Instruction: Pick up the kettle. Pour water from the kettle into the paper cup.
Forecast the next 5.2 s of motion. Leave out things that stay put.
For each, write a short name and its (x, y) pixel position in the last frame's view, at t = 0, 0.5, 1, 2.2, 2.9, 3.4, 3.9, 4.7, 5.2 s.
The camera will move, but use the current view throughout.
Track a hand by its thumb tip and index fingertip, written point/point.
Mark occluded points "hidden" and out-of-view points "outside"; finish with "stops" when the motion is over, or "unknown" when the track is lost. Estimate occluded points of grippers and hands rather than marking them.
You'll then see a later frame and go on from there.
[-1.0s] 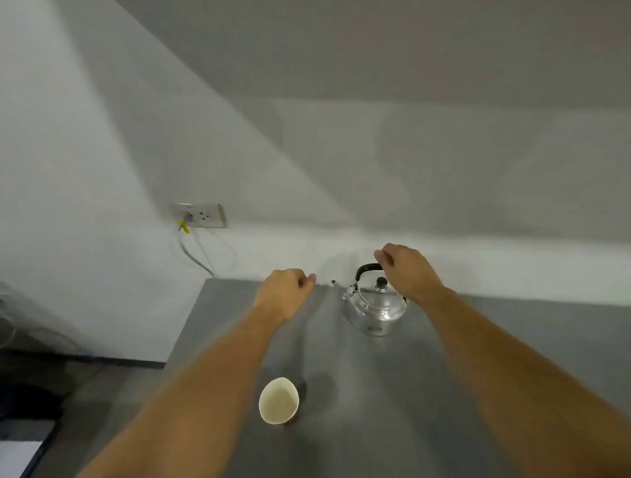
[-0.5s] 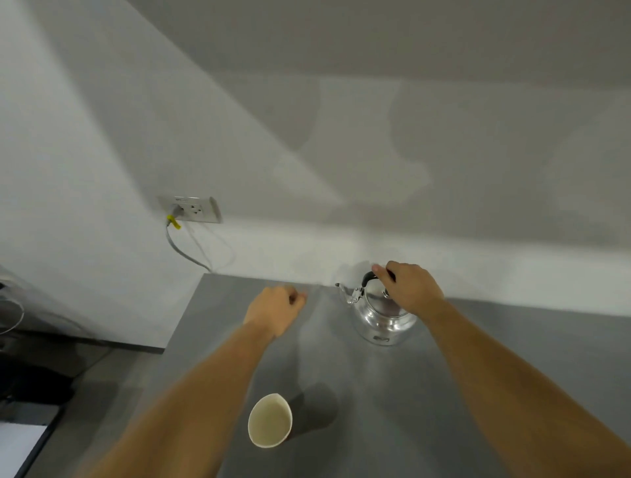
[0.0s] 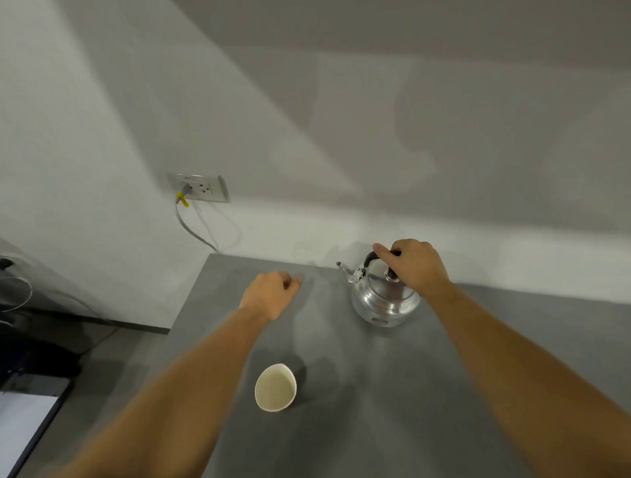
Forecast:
silver metal kettle with black handle: (384, 296) (371, 348) (359, 412) (354, 402) (360, 392) stops
left hand: (299, 277)/(286, 299) (263, 326)/(258, 346) (245, 403)/(261, 376) (293, 414)/(286, 375) stops
right hand: (377, 245)/(396, 269) (349, 283)/(381, 309) (311, 351)/(358, 366) (283, 352)/(304, 365) (278, 354)/(298, 364) (277, 353)/(296, 362) (276, 353)/(296, 360) (273, 356)/(290, 361) (277, 356)/(290, 365)

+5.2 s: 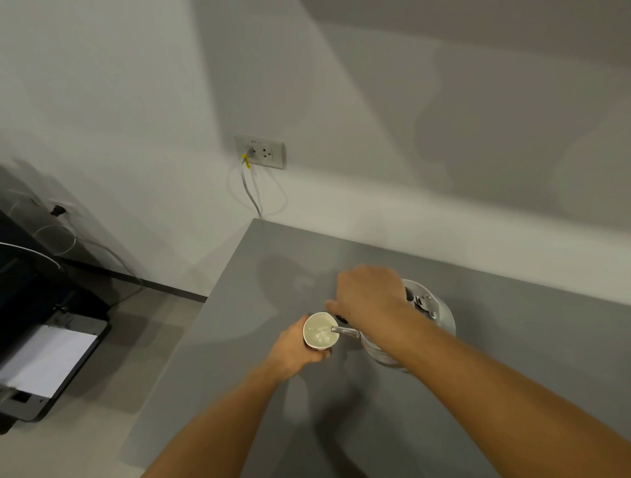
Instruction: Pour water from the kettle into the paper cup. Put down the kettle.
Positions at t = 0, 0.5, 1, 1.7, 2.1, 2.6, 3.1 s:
silver metal kettle with black handle: (407, 327) (404, 341) (400, 348) (410, 366) (418, 336) (421, 272) (420, 258)
left hand: (333, 356)/(326, 321) (332, 356)/(326, 324) (330, 357)/(324, 323) (304, 351)/(307, 328) (305, 288)/(302, 297) (346, 256)/(341, 265) (352, 251)/(349, 256)
right hand: (335, 294)/(352, 298) (351, 297)/(377, 307) (372, 304)/(411, 322) (405, 315)/(433, 342) (424, 279)/(457, 309) (426, 223)/(449, 249) (419, 216)/(439, 232)

